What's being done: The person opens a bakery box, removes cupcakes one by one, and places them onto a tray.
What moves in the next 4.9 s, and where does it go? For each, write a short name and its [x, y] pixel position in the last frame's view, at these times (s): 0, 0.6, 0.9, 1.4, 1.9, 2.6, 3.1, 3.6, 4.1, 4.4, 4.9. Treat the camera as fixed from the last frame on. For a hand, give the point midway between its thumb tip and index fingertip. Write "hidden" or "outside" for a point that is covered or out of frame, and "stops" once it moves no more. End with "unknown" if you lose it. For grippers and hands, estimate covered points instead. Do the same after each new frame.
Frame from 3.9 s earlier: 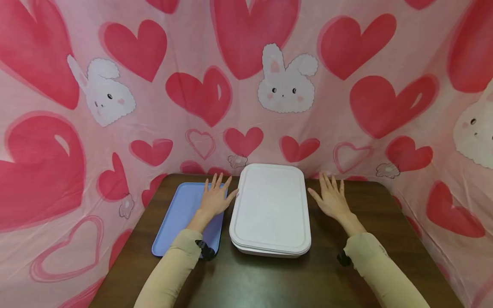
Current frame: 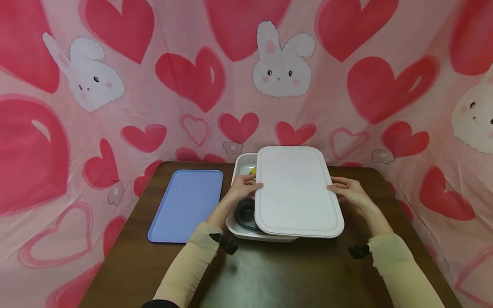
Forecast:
white rectangular box lid: [296, 189] [318, 194] [328, 198] [338, 201] [345, 196] [346, 200] [346, 205] [343, 210] stops
left hand: [260, 180] [283, 184] [295, 185] [305, 187] [321, 190] [324, 206] [327, 211] [328, 217] [328, 216] [328, 214] [330, 207]
right hand: [330, 182] [354, 190] [366, 194] [375, 196] [375, 195] [378, 200] [376, 204] [371, 211] [369, 210] [367, 210] [358, 201]

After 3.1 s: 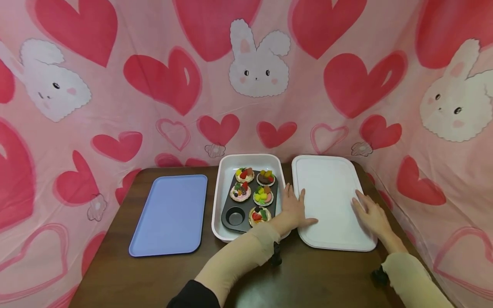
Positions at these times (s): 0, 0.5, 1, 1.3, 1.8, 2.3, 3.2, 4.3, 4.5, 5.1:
left hand: [312, 207] [313, 212] [313, 212] [314, 210] [314, 203] [301, 201] [259, 196] [245, 188] [244, 184] [245, 173]
right hand: [358, 196] [353, 204] [352, 203] [349, 202] [341, 194] [326, 190] [296, 194] [277, 213] [276, 214] unknown

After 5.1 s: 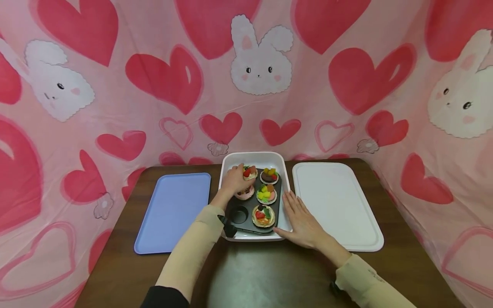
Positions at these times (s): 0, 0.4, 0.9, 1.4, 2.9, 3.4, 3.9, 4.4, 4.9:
cream cupcake with red and yellow fruit: [249, 173] [249, 173] [249, 173] [249, 172] [251, 172] [250, 164] [245, 163] [241, 163] [239, 166]
left hand: [249, 172] [251, 175] [250, 176] [250, 175] [252, 175] [252, 166] [247, 163] [243, 164] [239, 165]

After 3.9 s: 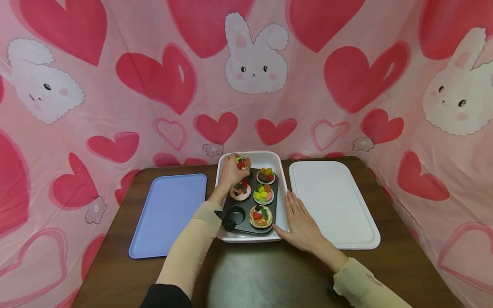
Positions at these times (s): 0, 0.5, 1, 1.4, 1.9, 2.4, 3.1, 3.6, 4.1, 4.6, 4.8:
cream cupcake with red and yellow fruit: [241, 163] [237, 164] [234, 166] [230, 168] [221, 171] [212, 173] [198, 178] [194, 179] stops
left hand: [243, 163] [239, 164] [235, 165] [231, 166] [223, 171] [213, 173] [198, 178] [194, 179] stops

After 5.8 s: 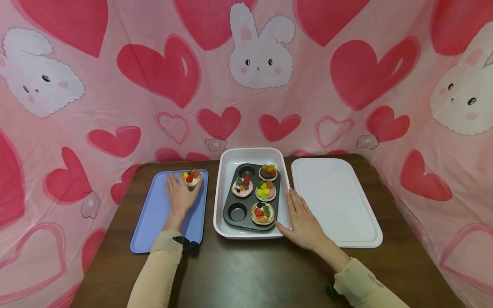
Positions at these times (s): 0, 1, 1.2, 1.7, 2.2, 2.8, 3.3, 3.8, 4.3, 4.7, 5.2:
pink cupcake with berries: [243, 187] [243, 187] [243, 187] [243, 186] [243, 187] [243, 184] [243, 182] [243, 180] [242, 176] stops
left hand: [189, 179] [235, 184] [242, 184] [247, 185] [247, 188] [247, 185] [247, 183] [249, 180] [244, 175] [244, 176] [241, 173]

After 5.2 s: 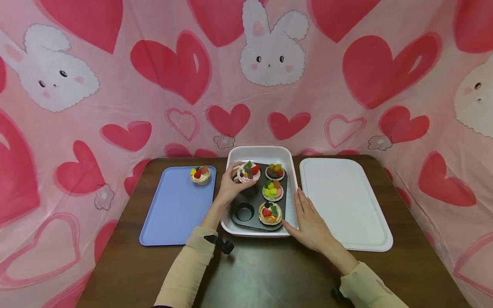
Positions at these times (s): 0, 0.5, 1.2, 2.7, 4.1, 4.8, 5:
pink cupcake with berries: [248, 173] [235, 169] [205, 168] [175, 172] stops
left hand: [249, 173] [235, 168] [205, 168] [173, 172] [172, 175] [172, 177] [182, 175]

